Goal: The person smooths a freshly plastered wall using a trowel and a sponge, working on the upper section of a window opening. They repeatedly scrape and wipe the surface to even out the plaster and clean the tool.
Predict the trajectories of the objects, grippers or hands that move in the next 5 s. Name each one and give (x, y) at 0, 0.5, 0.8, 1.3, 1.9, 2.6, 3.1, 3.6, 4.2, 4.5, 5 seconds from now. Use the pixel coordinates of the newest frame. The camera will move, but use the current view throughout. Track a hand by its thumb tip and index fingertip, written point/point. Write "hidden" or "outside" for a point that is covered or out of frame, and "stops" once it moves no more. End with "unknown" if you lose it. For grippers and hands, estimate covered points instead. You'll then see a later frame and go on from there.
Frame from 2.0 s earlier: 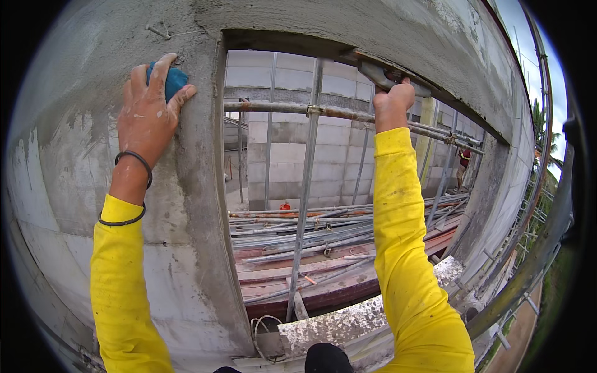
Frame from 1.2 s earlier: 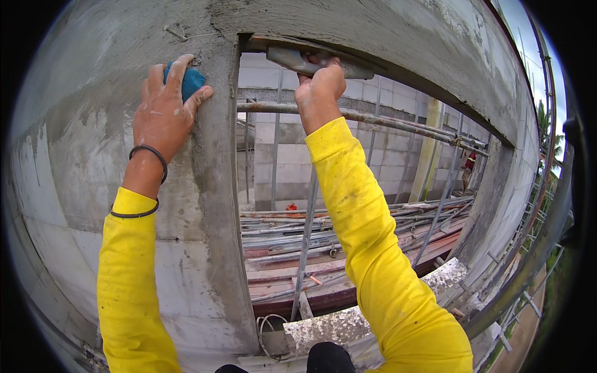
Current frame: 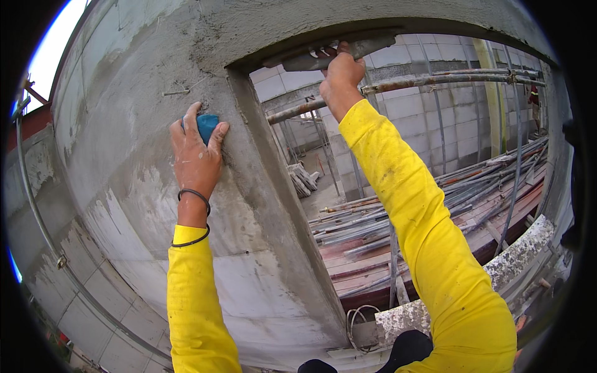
blue sponge: (206, 127) (202, 128) (202, 128) (194, 130) (200, 132) (193, 132) (201, 128) (208, 125) (201, 128) (193, 130) (189, 129)
gray plastering trowel: (334, 51) (317, 57) (390, 39) (433, 34) (407, 36) (428, 36) (345, 72) (488, 160) (374, 43) (392, 47) (454, 240)
left hand: (227, 124)/(198, 106) (223, 127)/(194, 105) (223, 127)/(194, 106) (210, 128)/(187, 107) (215, 129)/(191, 108) (208, 131)/(188, 109) unknown
right hand: (341, 44)/(348, 46) (321, 48)/(331, 49) (393, 36)/(396, 35) (444, 31)/(443, 30) (414, 30)/(413, 32) (437, 30)/(433, 27) (358, 64)/(354, 64) (492, 152)/(487, 149) (376, 35)/(373, 31) (401, 44)/(402, 46) (462, 238)/(459, 235)

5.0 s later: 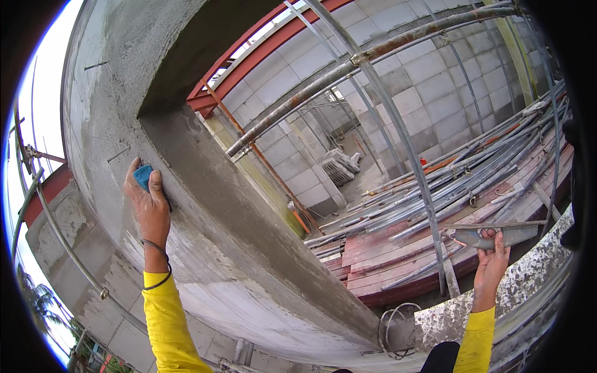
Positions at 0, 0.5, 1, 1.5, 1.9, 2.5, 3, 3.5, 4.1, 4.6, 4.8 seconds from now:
blue sponge: (144, 177) (148, 176) (153, 175) (156, 172) (161, 176) (185, 241) (324, 343) (363, 360) (362, 365) (336, 362) (281, 337)
gray plastering trowel: (493, 234) outside (252, 24) outside (268, 100) (191, 10) (180, 0) outside outside hidden outside
left hand: (153, 173)/(135, 159) (161, 171)/(140, 159) (165, 168)/(144, 156) (167, 167)/(144, 155) (173, 170)/(148, 159) (195, 235)/(167, 227) (335, 341)/(320, 328) (371, 359)/(363, 348) (369, 367)/(362, 357) (343, 363)/(340, 353) (288, 337)/(281, 324)
right hand: (502, 231)/(499, 226) outside outside/(269, 0) outside (316, 112)/(310, 78) outside (188, 0)/outside outside outside unknown

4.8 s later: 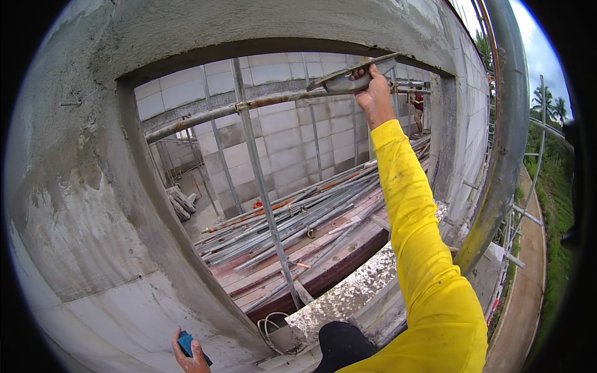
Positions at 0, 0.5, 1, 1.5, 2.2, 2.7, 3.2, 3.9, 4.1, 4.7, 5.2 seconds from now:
blue sponge: (189, 346) (202, 355) (215, 364) (227, 371) (339, 309) (386, 305) (422, 299) (435, 303) (445, 301) (485, 293) (547, 280)
gray plastering trowel: (353, 75) (253, 58) (292, 52) (299, 118) hidden (451, 290) (425, 298) (429, 320) (429, 323) (479, 320) (543, 291)
left hand: (197, 344)/(183, 333) outside outside outside/(226, 364) (340, 303)/(344, 288) (408, 290)/(407, 273) (427, 303)/(425, 285) (508, 34)/(516, 58) (528, 70)/(521, 71) (533, 147)/(500, 115) (536, 132)/(505, 118)
right hand: (371, 64)/(366, 64) (273, 48)/(263, 48) (311, 44)/(303, 42) (301, 112)/(297, 116) unknown

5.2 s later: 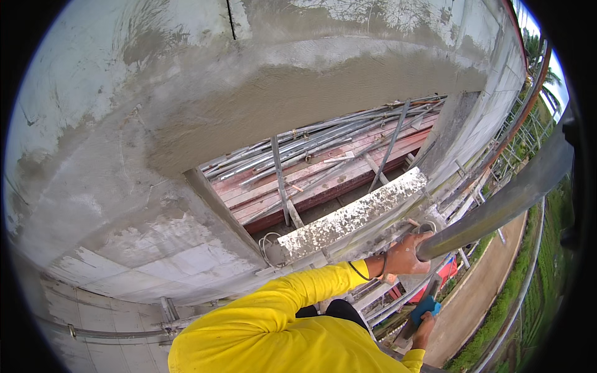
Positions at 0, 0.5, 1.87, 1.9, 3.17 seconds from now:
blue sponge: (426, 309) (416, 308) (417, 274) (417, 273) (402, 251)
gray plastering trowel: (421, 312) (411, 313) (416, 273) (415, 272) (397, 246)
left hand: (428, 264)/(434, 233) (412, 256)/(415, 247) (425, 232)/(427, 257) (425, 230)/(427, 255) (364, 217)/(372, 220)
right hand: (424, 314)/(425, 314) (415, 313)/(416, 310) (421, 276)/(419, 278) (420, 274)/(418, 276) (403, 254)/(407, 252)

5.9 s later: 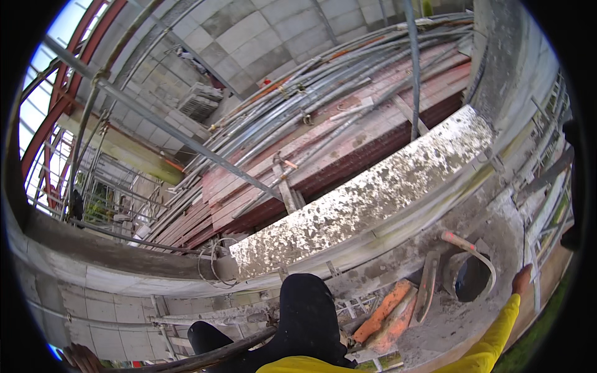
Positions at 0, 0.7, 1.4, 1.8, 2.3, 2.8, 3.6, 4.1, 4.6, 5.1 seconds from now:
thin metal blade: hidden hidden (164, 264) (190, 286) (97, 223) (75, 224) (101, 223) (151, 252) (59, 211) (29, 203)
right hand: (517, 250)/(517, 250) (161, 289)/(163, 281) (173, 293)/(177, 287) (190, 296)/(193, 289) outside/(123, 371) outside (108, 289)/(110, 269) (130, 297)/(137, 293) unknown

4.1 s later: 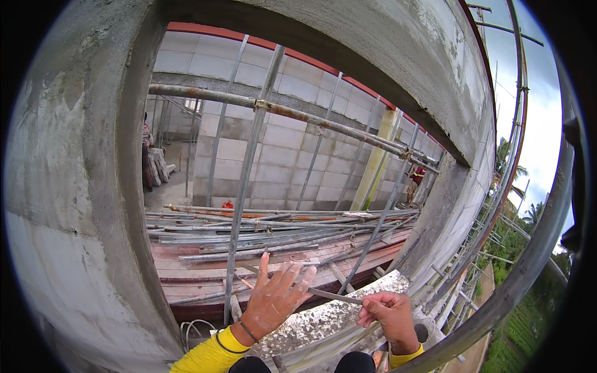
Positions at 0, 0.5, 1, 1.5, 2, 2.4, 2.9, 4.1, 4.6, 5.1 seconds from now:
thin metal blade: (306, 289) (217, 140) (191, 27) (173, 24) (186, 22) (234, 24) (223, 23) (208, 20) (214, 23) (232, 25)
left hand: (303, 292)/(310, 272) (223, 151)/(235, 146) (196, 31)/(205, 29) (183, 28)/(195, 32) (199, 26)/(209, 30) (222, 25)/(231, 27) (222, 26)/(231, 31) (202, 24)/(210, 26) (214, 29)/(221, 31) (229, 32)/(236, 36)
right hand: (367, 300)/(362, 301) (482, 310)/(456, 294) (478, 342)/(455, 322) (473, 336)/(449, 321) (472, 339)/(447, 322) (469, 342)/(449, 328) (473, 345)/(449, 324) (460, 345)/(437, 323) (458, 346)/(435, 323) (455, 347)/(433, 324)

